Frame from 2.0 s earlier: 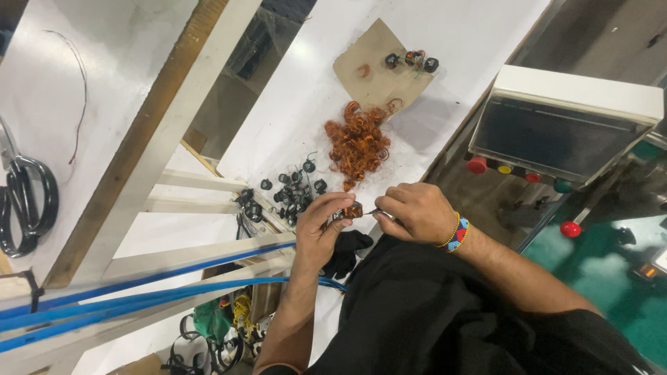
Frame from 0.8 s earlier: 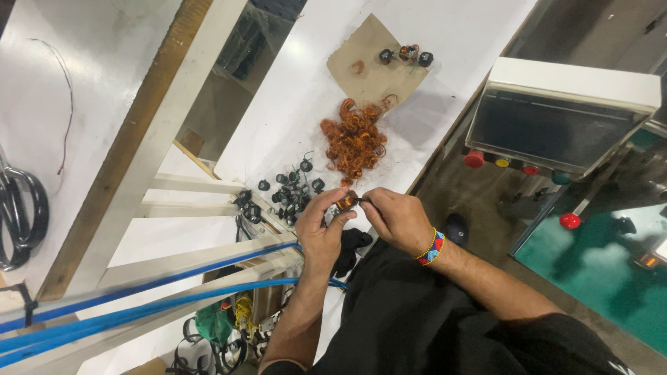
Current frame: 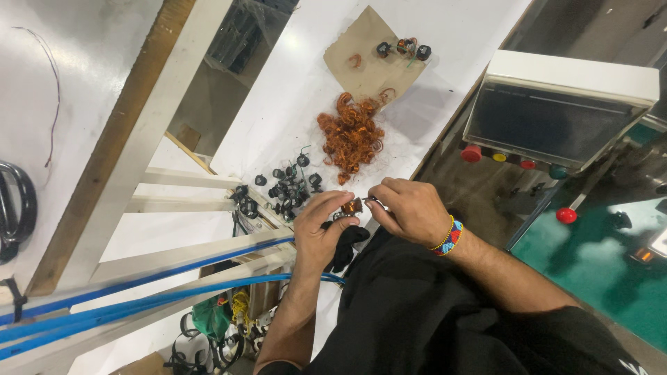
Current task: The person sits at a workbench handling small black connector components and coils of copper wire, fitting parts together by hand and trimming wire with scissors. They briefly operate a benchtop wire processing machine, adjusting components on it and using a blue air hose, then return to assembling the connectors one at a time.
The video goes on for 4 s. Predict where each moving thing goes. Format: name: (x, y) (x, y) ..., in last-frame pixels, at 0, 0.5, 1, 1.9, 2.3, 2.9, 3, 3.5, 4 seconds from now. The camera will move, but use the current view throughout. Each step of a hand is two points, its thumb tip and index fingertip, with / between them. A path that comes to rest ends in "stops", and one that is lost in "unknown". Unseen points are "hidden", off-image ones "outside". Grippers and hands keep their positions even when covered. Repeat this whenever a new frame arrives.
small black bobbin wound with copper wire: (351, 207) (351, 208) (359, 228) (353, 209) (356, 214) (360, 231) (360, 231) (350, 227) (358, 226)
black utility knife: (377, 203) (377, 205) (376, 220) (380, 207) (377, 210) (376, 229) (376, 229) (393, 209) (386, 234)
left hand: (358, 219)/(348, 195) (358, 220)/(349, 196) (361, 240)/(363, 218) (353, 220)/(353, 199) (359, 227)/(355, 205) (357, 239)/(363, 222) (353, 232)/(361, 215) (356, 227)/(355, 210) (358, 228)/(354, 214)
right hand: (370, 206)/(373, 197) (371, 208)/(377, 201) (381, 224)/(391, 213) (380, 212)/(382, 205) (375, 216)/(382, 211) (384, 232)/(391, 221) (382, 228)/(389, 219) (393, 216)/(391, 207) (387, 239)/(393, 236)

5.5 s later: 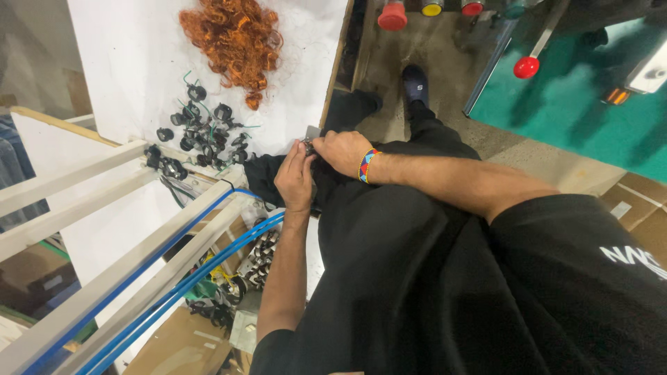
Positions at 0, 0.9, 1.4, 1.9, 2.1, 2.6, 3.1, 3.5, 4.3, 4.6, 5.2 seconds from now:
small black bobbin wound with copper wire: (307, 148) (306, 144) (306, 145) (304, 144) (307, 145) (308, 144) (303, 138) (306, 137) (310, 137) (311, 138) (277, 118)
black utility knife: (317, 143) (316, 142) (319, 143) (316, 142) (315, 143) (318, 143) (341, 130) (320, 138) (320, 135) (320, 134) (322, 108)
left hand: (310, 152)/(302, 139) (309, 148)/(300, 136) (308, 148)/(297, 134) (308, 151)/(298, 138) (309, 151)/(300, 139) (307, 149)/(300, 137) (304, 136)/(292, 126) (308, 140)/(296, 127) (312, 142)/(303, 129) (311, 139)/(303, 125) (289, 127)/(270, 104)
right hand: (323, 150)/(324, 143) (323, 145)/(325, 140) (318, 152)/(326, 142) (317, 150)/(323, 142) (321, 150)/(323, 143) (326, 148)/(327, 142) (339, 135)/(347, 131) (317, 143)/(322, 131) (325, 142)/(327, 136) (324, 142)/(329, 137) (310, 123)/(311, 108)

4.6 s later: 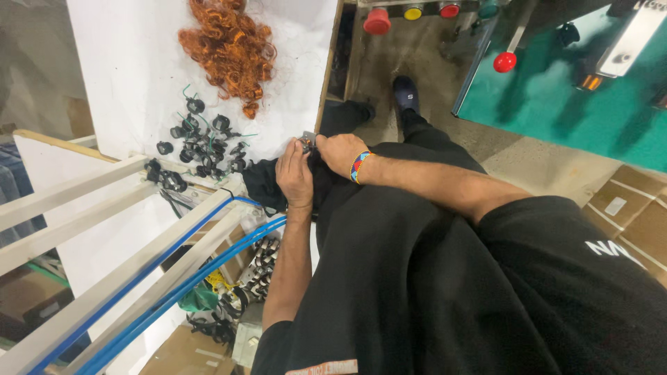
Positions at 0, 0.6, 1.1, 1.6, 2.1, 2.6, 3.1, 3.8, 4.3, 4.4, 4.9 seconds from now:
small black bobbin wound with copper wire: (306, 146) (273, 127) (291, 128) (312, 131) (308, 86) (205, 84) (222, 71) (249, 71) (204, 91) (193, 96) (222, 82)
black utility knife: (316, 143) (316, 115) (305, 106) (330, 103) (329, 62) (288, 25) (244, 39) (252, 47) (260, 15) (245, 14) (277, 51)
left hand: (306, 147)/(298, 133) (285, 135)/(266, 114) (300, 134)/(287, 117) (323, 136)/(309, 119) (313, 98)/(298, 78) (209, 74)/(195, 63) (233, 72)/(208, 67) (251, 76)/(245, 55) (189, 84)/(184, 72) (190, 84)/(171, 74) (237, 81)/(212, 69)
right hand: (320, 149)/(325, 145) (305, 130)/(306, 116) (299, 125)/(298, 117) (318, 120)/(315, 122) (321, 81)/(317, 78) (276, 41)/(273, 38) (225, 59)/(231, 42) (239, 65)/(253, 67) (233, 34)/(250, 26) (226, 35)/(234, 14) (269, 61)/(266, 53)

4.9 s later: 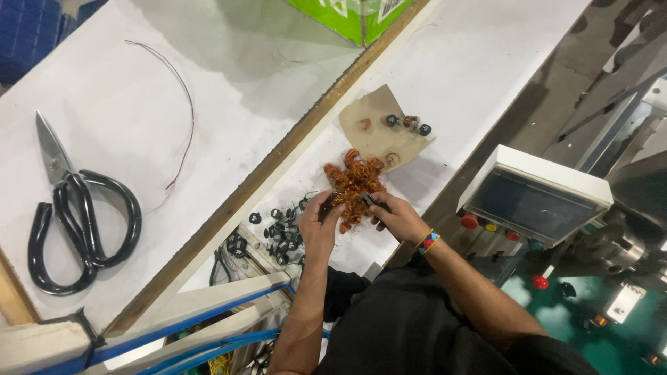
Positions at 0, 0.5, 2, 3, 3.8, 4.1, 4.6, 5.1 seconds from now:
small black bobbin wound with copper wire: (332, 202) (343, 209) (357, 217) (359, 218) (361, 211) (367, 208) (398, 201) (401, 207)
black utility knife: (375, 204) (368, 206) (378, 220) (379, 224) (379, 207) (384, 206) (410, 203) (413, 210)
left hand: (342, 207)/(333, 192) (349, 218)/(341, 198) (359, 226)/(358, 208) (347, 206)/(356, 202) (362, 215)/(362, 196) (353, 205)/(363, 194) (346, 177)/(348, 164) (370, 222)/(368, 219)
right hand: (369, 207)/(365, 202) (364, 210)/(368, 204) (366, 233)/(379, 223) (364, 238)/(385, 227) (364, 218)/(368, 198) (369, 216)/(377, 198) (391, 208)/(400, 197) (395, 213)/(401, 203)

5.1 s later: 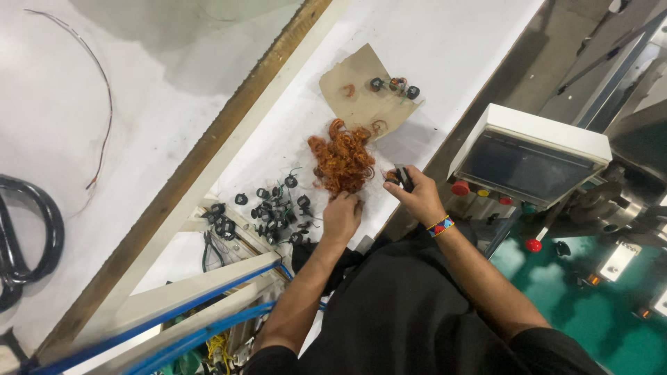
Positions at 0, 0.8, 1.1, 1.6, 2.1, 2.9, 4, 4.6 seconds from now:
small black bobbin wound with copper wire: (392, 177) (386, 181) (374, 185) (350, 193) (351, 201) (358, 207) (349, 231) (347, 262)
black utility knife: (404, 179) (399, 181) (385, 184) (372, 190) (376, 198) (385, 206) (393, 229) (376, 265)
left hand: (361, 194)/(359, 192) (311, 194)/(305, 180) (264, 204)/(249, 191) (359, 202)/(353, 182) (356, 212)/(347, 192) (356, 214)/(350, 193) (357, 236)/(348, 222) (346, 263)/(345, 250)
right hand: (385, 184)/(392, 173) (383, 189)/(387, 180) (370, 195)/(375, 180) (362, 201)/(364, 179) (366, 206)/(364, 195) (367, 219)/(366, 196) (397, 237)/(396, 231) (378, 271)/(383, 267)

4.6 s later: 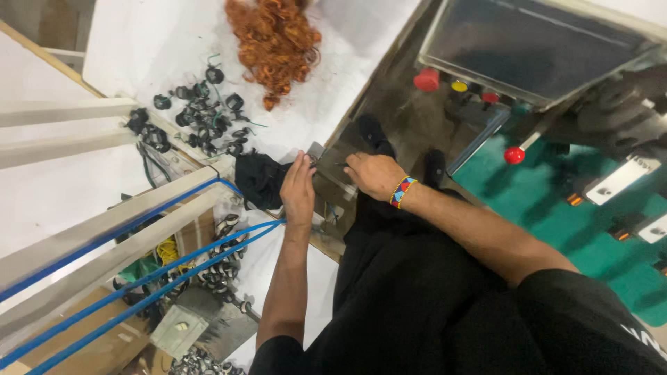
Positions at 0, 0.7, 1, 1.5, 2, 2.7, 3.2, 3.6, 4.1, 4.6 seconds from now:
black utility knife: (345, 165) (314, 169) (312, 170) (311, 163) (363, 180) (312, 163) (312, 157) (332, 161) (317, 157) (314, 154)
left hand: (311, 165)/(307, 151) (296, 171)/(296, 158) (297, 171)/(297, 159) (300, 165)/(298, 154) (301, 164)/(297, 154) (303, 166)/(301, 154) (300, 161)/(300, 151) (303, 161)/(302, 149) (304, 164)/(301, 152) (302, 159)/(301, 147)
right hand: (345, 172)/(352, 167) (317, 176)/(326, 171) (320, 177)/(323, 171) (320, 176)/(319, 168) (357, 176)/(363, 170) (323, 173)/(322, 166) (329, 170)/(329, 165) (332, 169)/(342, 165) (326, 170)/(325, 165) (320, 166)/(321, 160)

